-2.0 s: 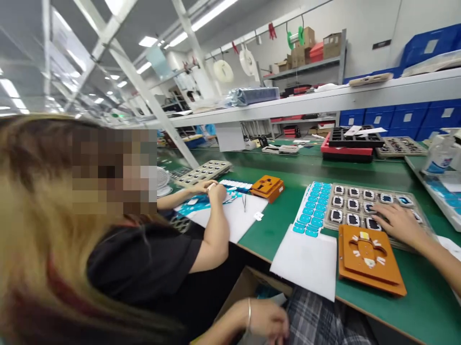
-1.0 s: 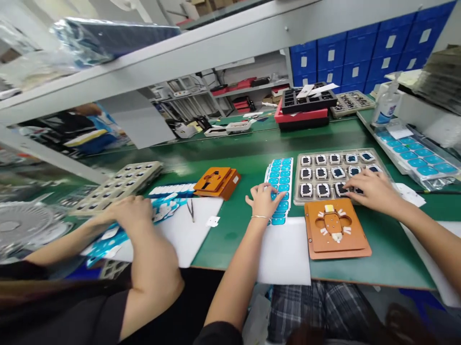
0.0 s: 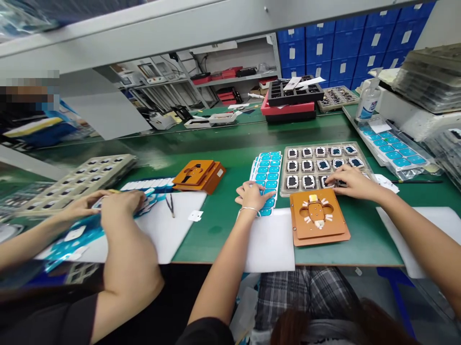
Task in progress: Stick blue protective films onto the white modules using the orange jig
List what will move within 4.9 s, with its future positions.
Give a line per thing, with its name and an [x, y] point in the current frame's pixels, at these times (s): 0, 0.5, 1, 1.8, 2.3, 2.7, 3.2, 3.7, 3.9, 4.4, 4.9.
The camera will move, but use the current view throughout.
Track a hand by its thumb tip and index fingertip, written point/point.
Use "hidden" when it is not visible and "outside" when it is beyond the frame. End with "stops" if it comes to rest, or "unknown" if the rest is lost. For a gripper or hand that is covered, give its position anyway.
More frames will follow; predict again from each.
white module frame: [326, 181] [336, 185] [331, 204] [320, 211] [315, 214] [315, 211] [330, 209] [328, 223] [328, 226] [328, 230] [329, 231]
blue protective film: hidden [269, 191] [314, 210] [313, 207] [314, 211] [315, 209] [330, 206] [326, 219] [326, 222] [327, 225] [328, 226]
left hand: [273, 193]/[264, 193] [275, 191]/[272, 182] [314, 229]/[320, 216] [309, 219]/[309, 195] [312, 221]/[312, 198] [315, 222]/[313, 199] [325, 215]/[323, 191] [315, 212]/[314, 219] [315, 216]/[314, 224] [317, 223]/[316, 226] unknown
right hand: [331, 189]/[326, 185] [346, 186]/[340, 171] [338, 208]/[332, 203] [326, 218]/[326, 209] [321, 218]/[319, 212] [321, 219]/[319, 207] [330, 227]/[325, 192] [329, 238]/[319, 204] [330, 243]/[320, 208] [331, 244]/[320, 211] [332, 247]/[320, 212]

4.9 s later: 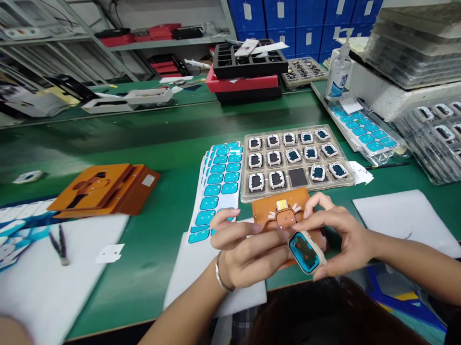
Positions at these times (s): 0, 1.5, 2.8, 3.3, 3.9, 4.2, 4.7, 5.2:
white module frame: [306, 252] [305, 244] [306, 251] [305, 238] [310, 193] [308, 173] [296, 177] [296, 177]
blue protective film: [304, 253] [303, 245] [302, 253] [302, 238] [310, 192] hidden hidden hidden
blue protective film: hidden hidden hidden hidden hidden [222, 228] [222, 228] [226, 211]
right hand: [311, 283]/[292, 235] [309, 275]/[292, 226] [309, 281]/[292, 236] [304, 245]/[297, 218] [309, 203]/[309, 176] [308, 180]/[307, 162] [285, 176]/[278, 176] [284, 190]/[277, 185]

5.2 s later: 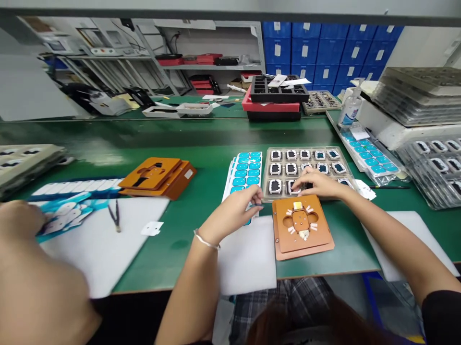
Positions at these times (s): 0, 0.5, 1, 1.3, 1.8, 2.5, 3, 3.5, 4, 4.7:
white module frame: [293, 188] [293, 187] [319, 197] [318, 201] [307, 204] [312, 211] [303, 217] [300, 218] [300, 218] [306, 216]
blue protective film: [251, 205] [302, 223] [301, 221] [301, 221] [302, 222] [302, 222] [302, 220] [300, 219] [300, 219] [306, 217]
left hand: [258, 205]/[260, 204] [304, 228]/[309, 219] [304, 237]/[304, 225] [304, 237]/[304, 227] [303, 239]/[305, 228] [304, 241]/[305, 228] [303, 233]/[295, 206] [301, 232]/[298, 209] [301, 233]/[296, 210] [307, 234]/[292, 217]
right hand: [297, 196]/[291, 191] [295, 193]/[295, 189] [331, 193]/[329, 191] [328, 195]/[328, 190] [317, 206]/[314, 204] [318, 223]/[310, 209] [308, 230]/[303, 215] [305, 230]/[301, 219] [306, 230]/[302, 221] [309, 228]/[311, 205]

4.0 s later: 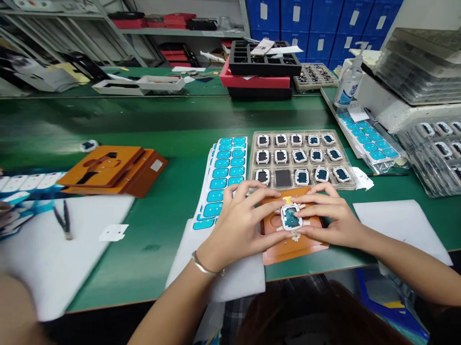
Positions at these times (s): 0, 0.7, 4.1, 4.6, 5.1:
white module frame: [291, 217] [298, 216] [283, 177] stops
white module frame: [281, 156] [281, 156] [306, 185] [305, 201] [306, 201]
blue protective film: hidden hidden hidden [289, 207] [294, 221]
left hand: [292, 233]/[287, 206] [300, 237]/[281, 216] [234, 183]/[243, 174] [283, 220]/[299, 217] [292, 236]/[295, 224]
right hand: [298, 229]/[294, 220] [302, 228]/[305, 202] [308, 189]/[299, 171] [311, 214]/[306, 212] [317, 208]/[309, 204]

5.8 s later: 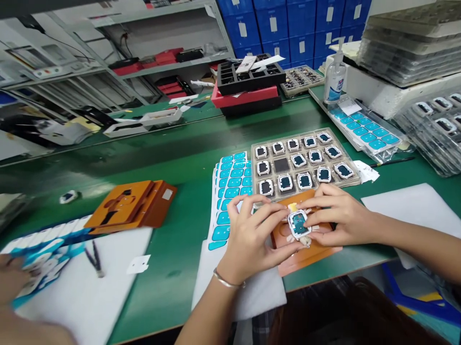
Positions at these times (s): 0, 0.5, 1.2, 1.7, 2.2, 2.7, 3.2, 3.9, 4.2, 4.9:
white module frame: [300, 224] [300, 225] [299, 223] [302, 226] [302, 222] [301, 166] [280, 164] stops
white module frame: [278, 148] [278, 148] [278, 148] [278, 148] [278, 148] [278, 148] [278, 148] [275, 148] [292, 166] [311, 210]
blue protective film: hidden hidden hidden hidden hidden hidden hidden hidden [243, 187] [293, 211]
left hand: [305, 243]/[294, 214] [305, 241]/[294, 217] [299, 228]/[281, 236] [301, 239]/[295, 218] [293, 236]/[294, 234] [247, 190]/[240, 185] [246, 193]/[243, 192] [249, 193]/[242, 191] [242, 197]/[245, 180] [301, 246]/[308, 234]
right hand: [309, 234]/[307, 232] [309, 233]/[308, 231] [307, 239]/[303, 233] [319, 223]/[303, 205] [313, 229]/[298, 210] [310, 175]/[299, 171] [284, 166]/[279, 171] [275, 150]/[273, 148] [295, 170]/[291, 165] [319, 218]/[310, 202]

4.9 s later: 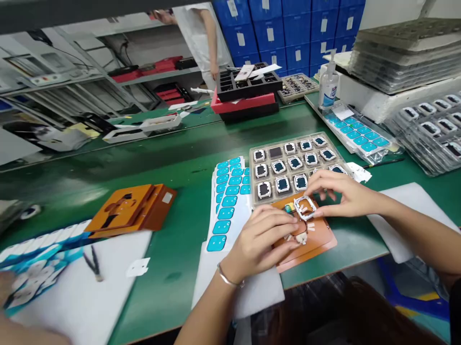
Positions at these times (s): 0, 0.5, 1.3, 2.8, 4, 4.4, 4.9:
white module frame: [305, 207] [306, 207] [307, 204] [296, 222] [304, 214] [305, 219] [299, 226]
blue protective film: [289, 210] [291, 223] [297, 222] [296, 224] [302, 213] [302, 219] hidden
left hand: [297, 243]/[303, 230] [285, 223]/[296, 217] [297, 238]/[297, 224] [300, 239]/[290, 212] [291, 231]/[300, 221] [285, 231]/[301, 229] [246, 188]/[249, 185]
right hand: [313, 216]/[305, 201] [314, 217]/[300, 205] [313, 214]/[304, 203] [304, 233]/[297, 221] [311, 234]/[299, 199] [308, 237]/[297, 205] [309, 221]/[293, 215]

